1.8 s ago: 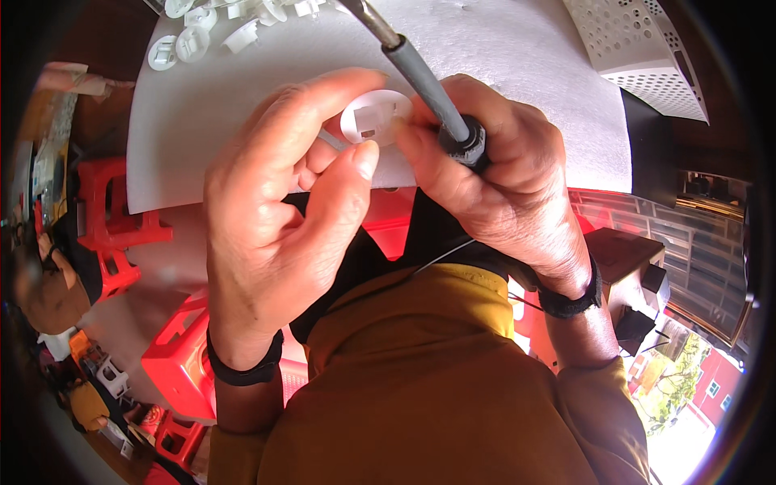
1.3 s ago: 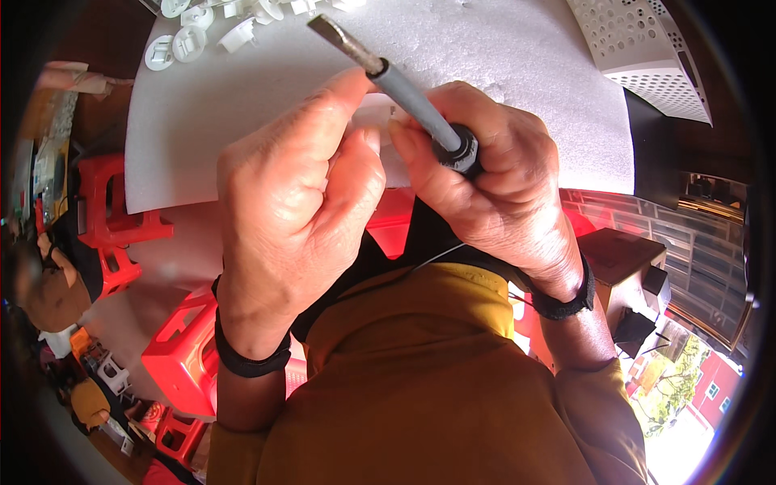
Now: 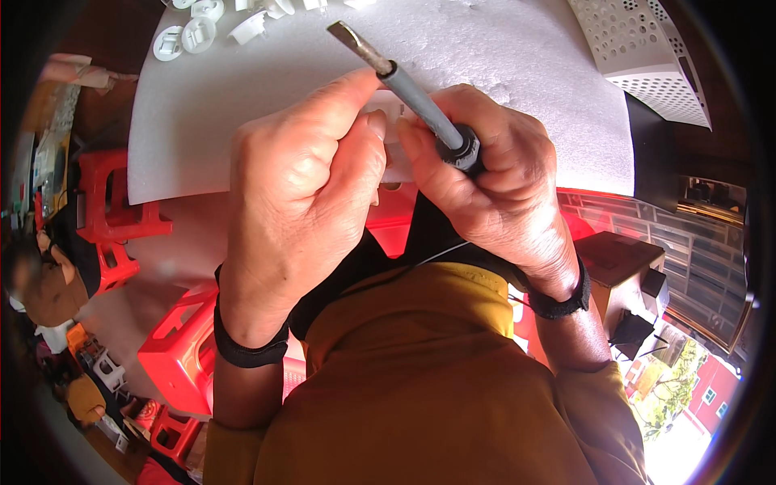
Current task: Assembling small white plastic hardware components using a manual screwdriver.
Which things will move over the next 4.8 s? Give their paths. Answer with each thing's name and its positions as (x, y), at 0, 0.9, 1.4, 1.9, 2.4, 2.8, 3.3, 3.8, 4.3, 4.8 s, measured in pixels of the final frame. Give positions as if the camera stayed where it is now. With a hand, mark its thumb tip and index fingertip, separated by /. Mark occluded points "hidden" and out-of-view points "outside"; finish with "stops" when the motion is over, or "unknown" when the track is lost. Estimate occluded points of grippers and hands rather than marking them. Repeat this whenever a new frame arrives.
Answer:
gray-handled screwdriver: (434, 120) (430, 129) (429, 133) (410, 156) (406, 157) (453, 101) (460, 85) (449, 72) (492, 145) (485, 150)
round white plastic component: (387, 110) (380, 117) (382, 124) (381, 121) (383, 124) (387, 119) (400, 107) (386, 93) (370, 71) (376, 75)
left hand: (365, 114)/(386, 86) (369, 123)/(393, 102) (369, 125)/(391, 107) (376, 129)/(399, 121) (367, 127)/(389, 117) (363, 122)/(382, 91) (366, 101)/(396, 65) (348, 82)/(378, 53) (328, 60)/(365, 44) (340, 64)/(371, 47)
right hand: (407, 140)/(415, 128) (410, 146)/(411, 130) (408, 146)/(411, 133) (410, 163)/(411, 143) (409, 167)/(411, 143) (411, 144)/(421, 132) (408, 135)/(415, 129) (399, 114)/(406, 108) (503, 174)/(494, 143) (495, 169)/(489, 148)

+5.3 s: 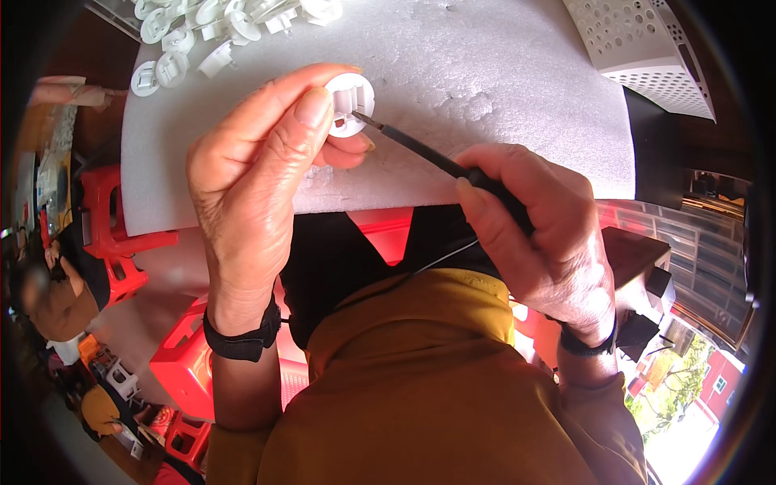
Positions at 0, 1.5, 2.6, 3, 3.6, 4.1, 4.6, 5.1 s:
gray-handled screwdriver: (458, 171) (437, 182) (431, 202) (437, 196) (433, 194) (441, 194) stops
right hand: (471, 194)/(467, 171) (455, 212)/(454, 175) (449, 236)/(443, 203) (454, 227)/(449, 194) (451, 221)/(446, 193) (461, 219)/(456, 191) stops

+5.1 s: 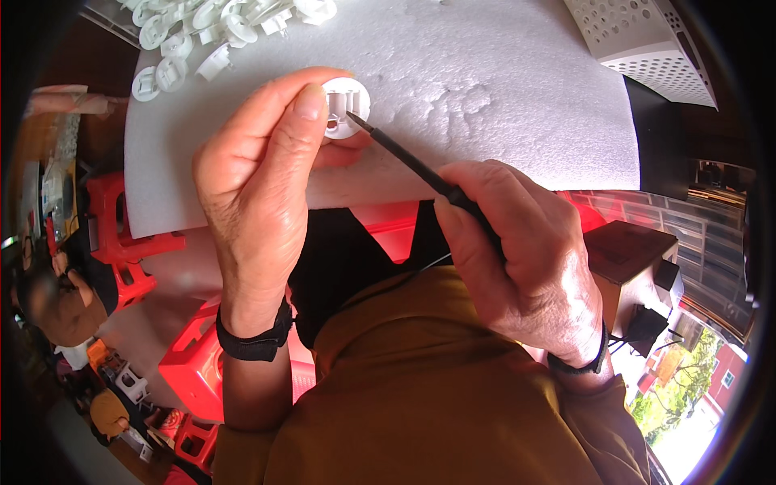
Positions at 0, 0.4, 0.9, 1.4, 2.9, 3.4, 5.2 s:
gray-handled screwdriver: (440, 186) (441, 188) (437, 190) (438, 192) (436, 191) (438, 190) (423, 189)
right hand: (459, 210)/(454, 182) (460, 214)/(454, 185) (452, 216)/(449, 187) (453, 218)/(448, 190) (453, 219)/(449, 190) (454, 213)/(451, 185) (442, 213)/(433, 189)

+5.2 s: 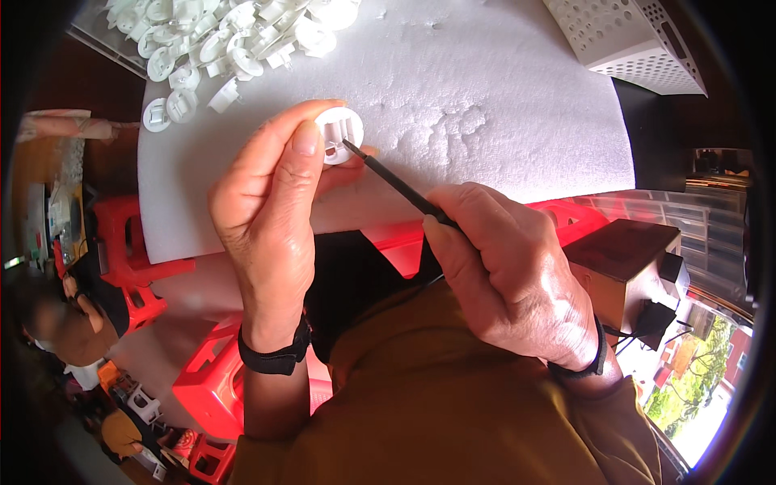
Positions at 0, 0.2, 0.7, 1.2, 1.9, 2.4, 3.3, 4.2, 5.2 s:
gray-handled screwdriver: (427, 209) (423, 208) (421, 200) (424, 184) (433, 199) (421, 201) (391, 195) (391, 193) (440, 239)
round white plastic component: (338, 135) (335, 135) (334, 138) (337, 140) (322, 133) (325, 130) (323, 132) (322, 132) (292, 154)
left hand: (306, 126)/(332, 107) (300, 125)/(328, 107) (307, 130)/(328, 112) (311, 134)/(328, 114) (289, 129)/(309, 97) (294, 138)/(314, 97) (296, 144)/(307, 102) (300, 144)/(311, 104) (246, 175)/(273, 111)
right hand: (446, 230)/(437, 208) (443, 233)/(434, 211) (452, 231)/(440, 195) (461, 212)/(444, 185) (455, 226)/(442, 204) (446, 228)/(435, 202) (409, 227)/(399, 199) (422, 237)/(409, 196) (440, 274)/(449, 232)

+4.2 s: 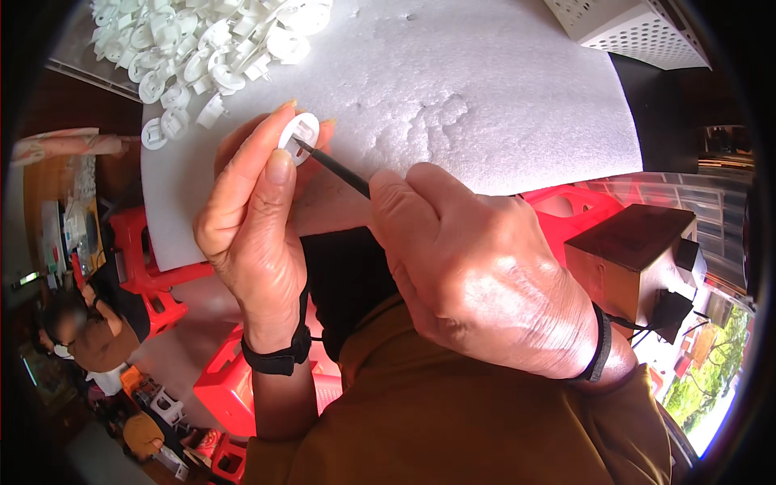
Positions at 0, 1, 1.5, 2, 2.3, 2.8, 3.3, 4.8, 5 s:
gray-handled screwdriver: (370, 192) (421, 235) (460, 195) hidden hidden (217, 35) (176, 102) outside (369, 30)
round white plastic component: (298, 138) (266, 163) (399, 225) (676, 44) hidden hidden hidden hidden hidden
left hand: (278, 152)/(286, 113) (226, 187)/(247, 125) (361, 230)/(388, 181) (350, 232)/(376, 188) (353, 248)/(377, 211) (300, 238)/(320, 204) (181, 234)/(178, 196) (286, 180)/(293, 126) (291, 164)/(301, 113)
right hand: (405, 234)/(387, 194) (425, 271)/(428, 228) (405, 245)/(439, 222) (700, 69)/(697, 84) unknown

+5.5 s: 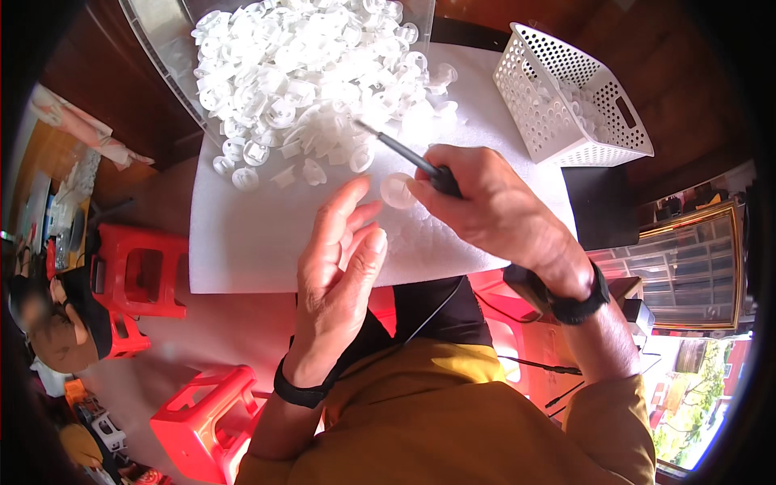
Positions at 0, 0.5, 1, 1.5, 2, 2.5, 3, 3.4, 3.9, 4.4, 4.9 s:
gray-handled screwdriver: (428, 167) (447, 210) (450, 208) (440, 202) (445, 203) (443, 198) (454, 214) (452, 216) stops
round white plastic component: (398, 190) (401, 222) (403, 219) (399, 212) (395, 219) (391, 211) (393, 224) (395, 230) (405, 235) (410, 239) (414, 235)
left hand: (376, 230)/(357, 180) (378, 234)/(383, 197) (368, 215)/(388, 207) (367, 217)/(389, 201) (369, 234)/(378, 198) (372, 236)/(363, 187) (372, 245)/(363, 194) (377, 259)/(368, 208) (389, 265)/(378, 215) (388, 266)/(379, 212) (389, 255)/(387, 208)
right hand: (420, 192)/(428, 189) (409, 231)/(410, 245) (417, 229)/(418, 239) (403, 228)/(406, 240) (407, 226)/(408, 234) (399, 218)/(398, 222) (408, 246)/(408, 238) (406, 250)/(407, 238) (410, 259)/(413, 238) (413, 257)/(419, 236) (417, 248)/(421, 234)

